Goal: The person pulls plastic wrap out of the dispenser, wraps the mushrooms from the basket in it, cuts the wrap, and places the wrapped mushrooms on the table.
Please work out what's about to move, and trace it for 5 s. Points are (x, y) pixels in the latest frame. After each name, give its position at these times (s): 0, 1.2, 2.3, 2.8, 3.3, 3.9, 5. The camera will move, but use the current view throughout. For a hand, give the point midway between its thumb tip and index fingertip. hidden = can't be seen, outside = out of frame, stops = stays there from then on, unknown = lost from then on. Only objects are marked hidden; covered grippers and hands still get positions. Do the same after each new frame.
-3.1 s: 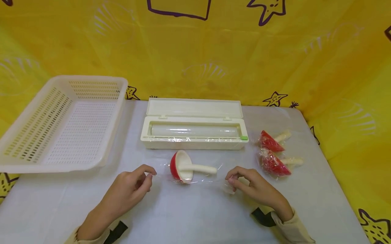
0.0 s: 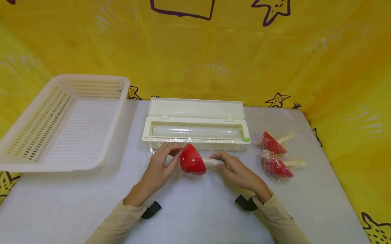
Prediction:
red-capped toy mushroom: (196, 161) (199, 154) (199, 135) (198, 128) (199, 128) (199, 127) (202, 148)
clear plastic wrap sheet: (200, 158) (202, 154) (202, 137) (202, 131) (202, 130) (203, 130) (205, 149)
left hand: (179, 153) (185, 157) (192, 138) (191, 131) (190, 131) (190, 130) (195, 149)
right hand: (211, 164) (212, 161) (214, 142) (214, 135) (215, 135) (216, 135) (217, 158)

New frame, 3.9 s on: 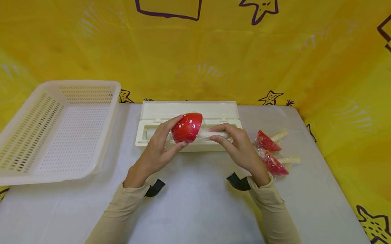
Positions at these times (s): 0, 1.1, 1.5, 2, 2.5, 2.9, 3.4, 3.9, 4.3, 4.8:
red-capped toy mushroom: (191, 129) (195, 151) (198, 164) (196, 165) (195, 163) (196, 164) stops
clear plastic wrap sheet: (195, 131) (198, 151) (199, 160) (198, 161) (198, 160) (200, 161) stops
left hand: (182, 133) (189, 151) (195, 163) (189, 161) (186, 161) (185, 162) (185, 160) (195, 151) (211, 142) (228, 139)
right hand: (209, 136) (211, 160) (208, 172) (201, 170) (207, 169) (220, 153) (227, 138) (231, 134) (235, 130) (233, 130)

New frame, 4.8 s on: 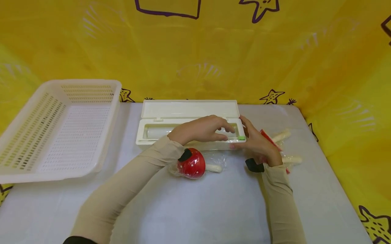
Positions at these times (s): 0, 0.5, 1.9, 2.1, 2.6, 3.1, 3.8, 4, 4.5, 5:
green slide cutter: (241, 138) (241, 137) (231, 138) (228, 138) (224, 138) (217, 139) (207, 139) (203, 139) (195, 139) (179, 139)
left hand: (229, 138) (239, 138) (227, 140) (225, 140) (221, 140) (215, 140) (204, 140) (201, 141) (192, 141) (175, 142)

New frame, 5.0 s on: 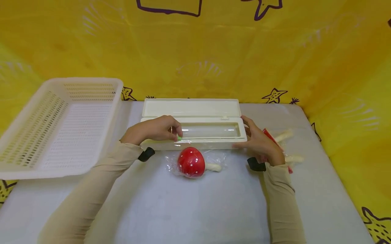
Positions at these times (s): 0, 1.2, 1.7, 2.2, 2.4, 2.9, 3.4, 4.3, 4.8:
clear plastic wrap sheet: (199, 161) (199, 161) (199, 161) (199, 161) (194, 160) (194, 164) (192, 163) (190, 166) (189, 168)
green slide cutter: (180, 138) (142, 138) stops
left hand: (176, 140) (140, 140) (157, 145) (160, 150) (163, 153) (170, 165) (179, 171) (179, 168) (182, 172)
right hand: (236, 129) (234, 129) (231, 133) (226, 145) (225, 150) (218, 164) (207, 174) (197, 173) (198, 173)

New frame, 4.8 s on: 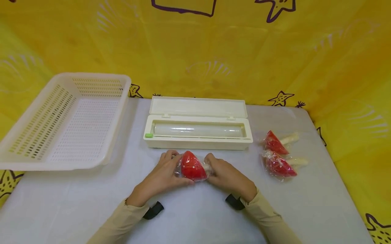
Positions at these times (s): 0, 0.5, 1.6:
left hand: (188, 170) (185, 154) (182, 163)
right hand: (204, 172) (211, 163) (216, 168)

